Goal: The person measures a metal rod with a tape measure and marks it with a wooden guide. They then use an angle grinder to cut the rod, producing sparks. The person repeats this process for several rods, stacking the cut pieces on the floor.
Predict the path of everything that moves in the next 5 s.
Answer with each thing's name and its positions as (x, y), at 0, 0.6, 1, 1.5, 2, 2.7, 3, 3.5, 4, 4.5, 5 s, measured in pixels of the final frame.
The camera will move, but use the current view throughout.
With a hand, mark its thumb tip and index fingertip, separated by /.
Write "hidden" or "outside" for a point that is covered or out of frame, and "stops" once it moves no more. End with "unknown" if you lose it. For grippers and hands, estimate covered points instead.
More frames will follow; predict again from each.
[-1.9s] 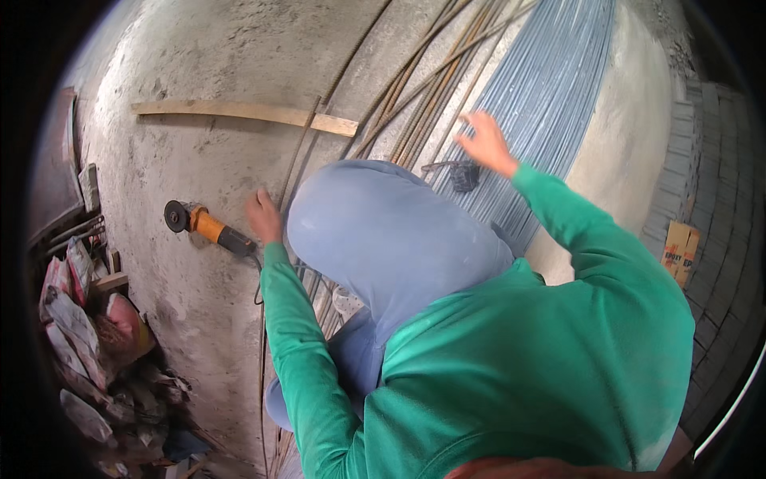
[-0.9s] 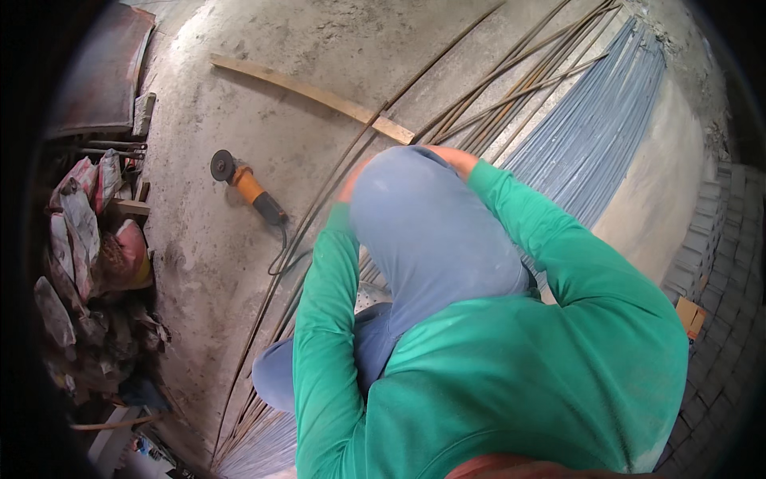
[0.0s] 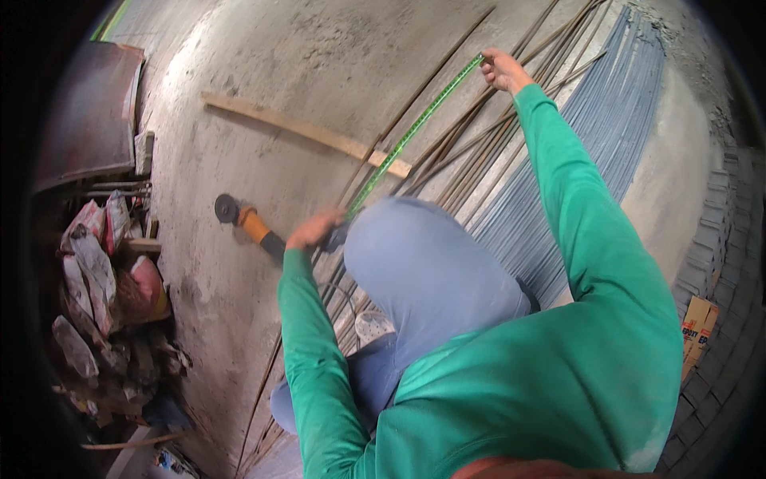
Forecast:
tape measure with green blade: (336, 235) (330, 189) (310, 174) (350, 208) (364, 198) (379, 196) (375, 203) (364, 236) (374, 230) (365, 232) (367, 234)
short steel rod: (436, 72) (432, 81) (437, 63) (422, 101) (429, 83) (430, 85) hidden hidden hidden hidden hidden
left hand: (340, 218)/(348, 214) (334, 169)/(337, 176) (314, 155)/(321, 162) (352, 190)/(355, 195) (371, 188)/(371, 190) (377, 212)/(377, 210) (374, 220)/(373, 219) (369, 225)/(369, 224) (371, 218)/(373, 215) (365, 213)/(364, 218) (365, 217)/(368, 221)
right hand: (485, 52)/(485, 59) (421, 90)/(431, 104) (423, 76)/(425, 85) (409, 131)/(412, 137) (419, 107)/(419, 117) (425, 87)/(430, 98) (422, 92)/(427, 104) (416, 95)/(421, 102) (436, 100)/(437, 112) stops

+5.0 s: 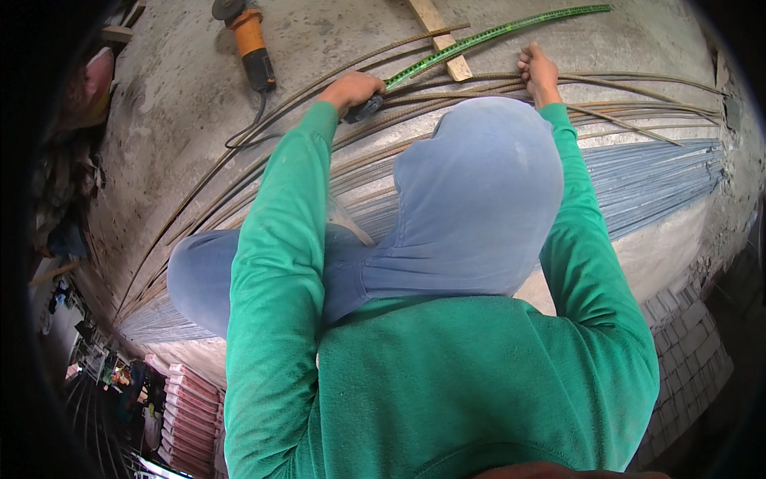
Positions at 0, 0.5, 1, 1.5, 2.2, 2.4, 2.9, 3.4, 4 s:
tape measure with green blade: (365, 108) (364, 109) (366, 107) (365, 107) (372, 94) (417, 85) (499, 81) hidden hidden
long steel rod: (266, 117) (266, 117) (266, 117) (266, 117) (266, 117) (266, 117) (266, 117) (266, 117) (300, 95)
left hand: (379, 89)/(377, 94) (379, 89)/(375, 96) (379, 88)/(374, 97) (380, 89)/(376, 98) (384, 84)/(387, 85) (430, 74)/(434, 72) (477, 93)/(483, 85) (493, 125)/(495, 104) (312, 84)/(306, 84)
right hand: (532, 44)/(522, 51) (531, 44)/(520, 50) (531, 44)/(521, 51) (532, 45)/(521, 51) (527, 43)/(517, 44) (528, 30)/(506, 25) (516, 131)/(503, 119) (502, 134)/(504, 119) (507, 204)/(534, 188)

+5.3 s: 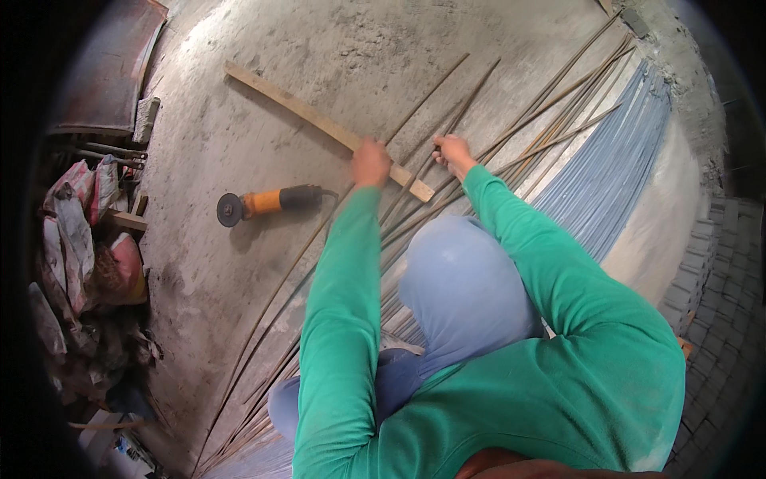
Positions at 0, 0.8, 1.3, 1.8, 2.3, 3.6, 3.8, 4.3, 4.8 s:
short steel rod: (445, 137) (458, 120) (458, 106) (446, 102) (451, 100) (451, 93) stops
long steel rod: (339, 204) (300, 260) (318, 235) (324, 227) (333, 212) (343, 196) (341, 194) (327, 201) (330, 198)
left hand: (382, 144)/(376, 145) (295, 276)/(290, 277) (322, 237)/(315, 240) (325, 230)/(318, 235) (332, 216)/(326, 225) (344, 196)/(337, 202) (344, 196)/(336, 201) (336, 201)/(328, 202) (331, 201)/(326, 213)
right hand: (436, 138)/(437, 145) (458, 105)/(457, 112) (458, 97)/(458, 101) (453, 93)/(451, 100) (446, 99)/(445, 102) (411, 199)/(412, 179) (409, 198)/(412, 180) stops

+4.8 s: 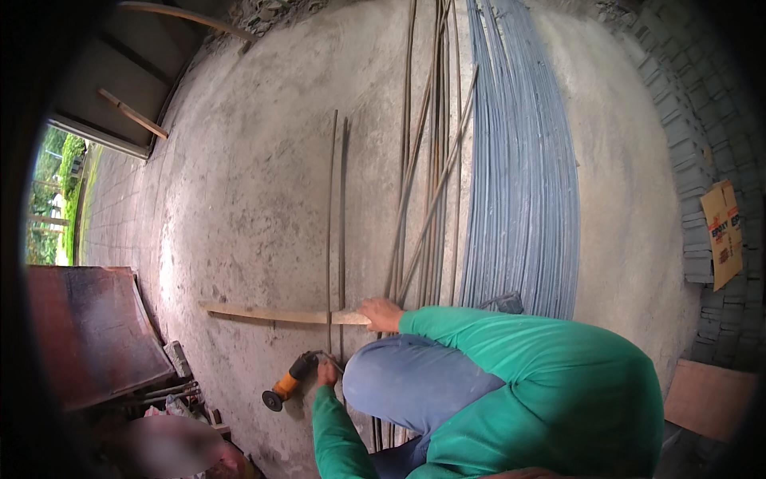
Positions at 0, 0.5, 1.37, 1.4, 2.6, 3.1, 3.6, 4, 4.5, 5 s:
long steel rod: (329, 353) (329, 363) (332, 361) (332, 360) (337, 350) (330, 362) (317, 358) (334, 416) stops
wooden plank: (290, 316) (285, 321) (285, 316) (285, 316) (288, 317) (272, 303) stops
left hand: (328, 358)/(333, 366) (330, 359)/(332, 364) (330, 357)/(333, 360) (330, 356)/(333, 359) (338, 354)/(339, 356) (328, 364)/(327, 365) (300, 405)/(297, 408) (310, 421)/(313, 428) (323, 406)/(324, 409) (305, 415)/(308, 410)
right hand: (366, 329)/(357, 315) (367, 330)/(356, 315) (367, 333)/(356, 316) (366, 332)/(356, 315) (369, 331)/(363, 316) (393, 301)/(393, 279) (528, 214)/(548, 196) (526, 217)/(546, 196) (529, 185)/(554, 177) (296, 382)/(273, 364)

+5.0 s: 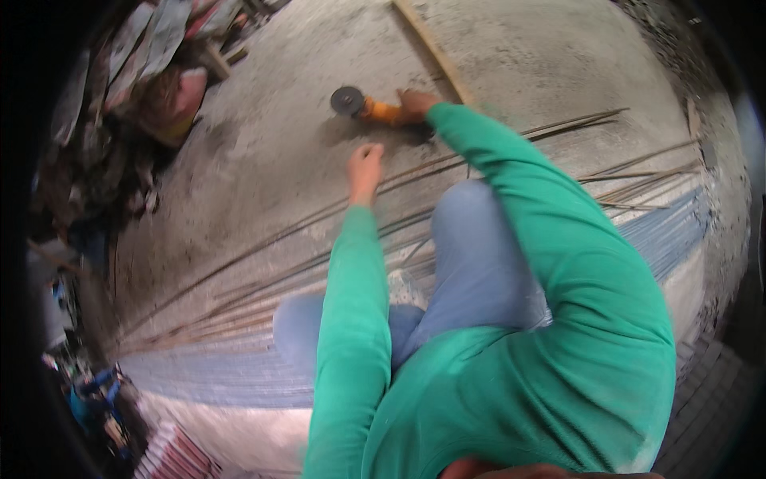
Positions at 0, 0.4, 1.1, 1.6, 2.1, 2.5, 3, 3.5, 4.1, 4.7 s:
long steel rod: (381, 182) (381, 182) (381, 182) (381, 182) (381, 182) (381, 182) (381, 182) (398, 173) stops
orange and black angle grinder: (384, 111) (399, 108) (609, 99) (613, 110) (606, 107) (607, 109) (599, 108) (594, 144) (563, 164) (547, 170)
left hand: (385, 141)/(384, 143) (408, 140)/(391, 132) (587, 144)/(580, 106) (573, 168)/(569, 123) (556, 163)/(565, 114) (548, 150)/(562, 113) (550, 151)/(560, 115) (411, 170)/(399, 160) (400, 173)/(391, 175) (400, 173)/(391, 175)
right hand: (407, 120)/(412, 89) (406, 123)/(415, 115) (609, 104)/(580, 76) (607, 103)/(591, 88) (599, 95)/(586, 85) (599, 98)/(588, 84) (590, 96)/(583, 89) (580, 140)/(580, 139) (552, 173)/(554, 170) (540, 183)/(541, 179)

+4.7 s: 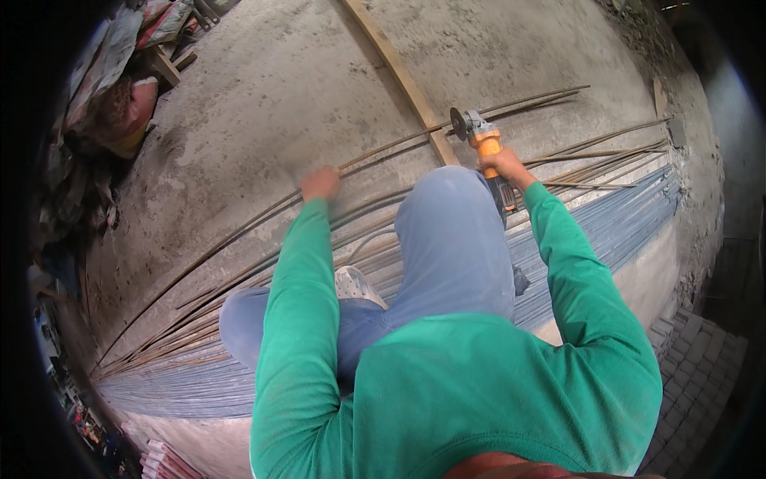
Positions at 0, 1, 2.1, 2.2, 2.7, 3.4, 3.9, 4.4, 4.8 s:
right hand: (482, 163)/(483, 159) (479, 162)/(483, 161) (480, 156)/(481, 156) (479, 157)/(483, 158) (476, 153)/(478, 152) stops

